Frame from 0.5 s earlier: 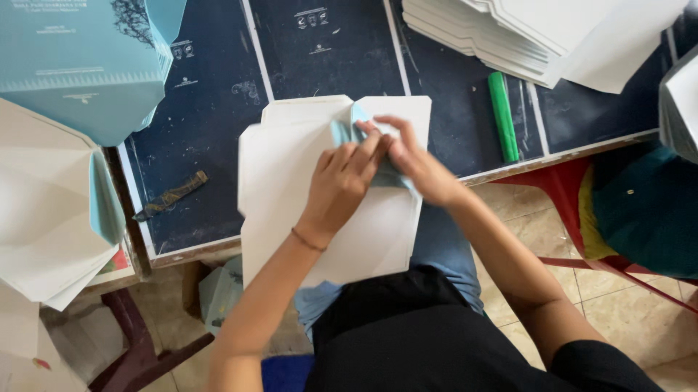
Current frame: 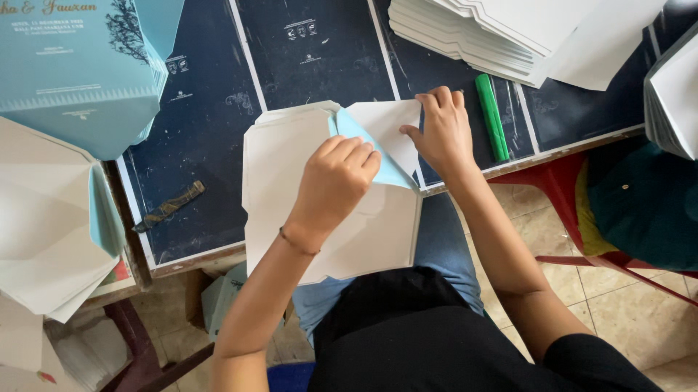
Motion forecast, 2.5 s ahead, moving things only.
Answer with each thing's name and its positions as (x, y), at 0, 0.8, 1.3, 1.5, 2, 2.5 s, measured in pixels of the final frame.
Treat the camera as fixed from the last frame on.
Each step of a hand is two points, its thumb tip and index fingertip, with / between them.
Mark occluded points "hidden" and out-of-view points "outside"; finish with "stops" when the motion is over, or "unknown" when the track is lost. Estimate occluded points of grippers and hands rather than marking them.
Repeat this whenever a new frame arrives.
bunch of white and blue die-cut cards: (325, 196) (318, 207) (295, 124) (239, 61) (272, 41) (272, 41)
white and blue die-cut card: hidden hidden (356, 269) (356, 269) (332, 185) (324, 188)
left hand: (371, 161)/(374, 164) (364, 161)/(371, 158) (332, 253)/(325, 292) (323, 235)/(321, 230) (371, 212)/(367, 181) (370, 210)/(338, 169)
right hand: (406, 135)/(422, 106) (383, 216)/(388, 143) (420, 107)/(435, 77) outside (411, 130)/(417, 104) (338, 195)/(347, 163)

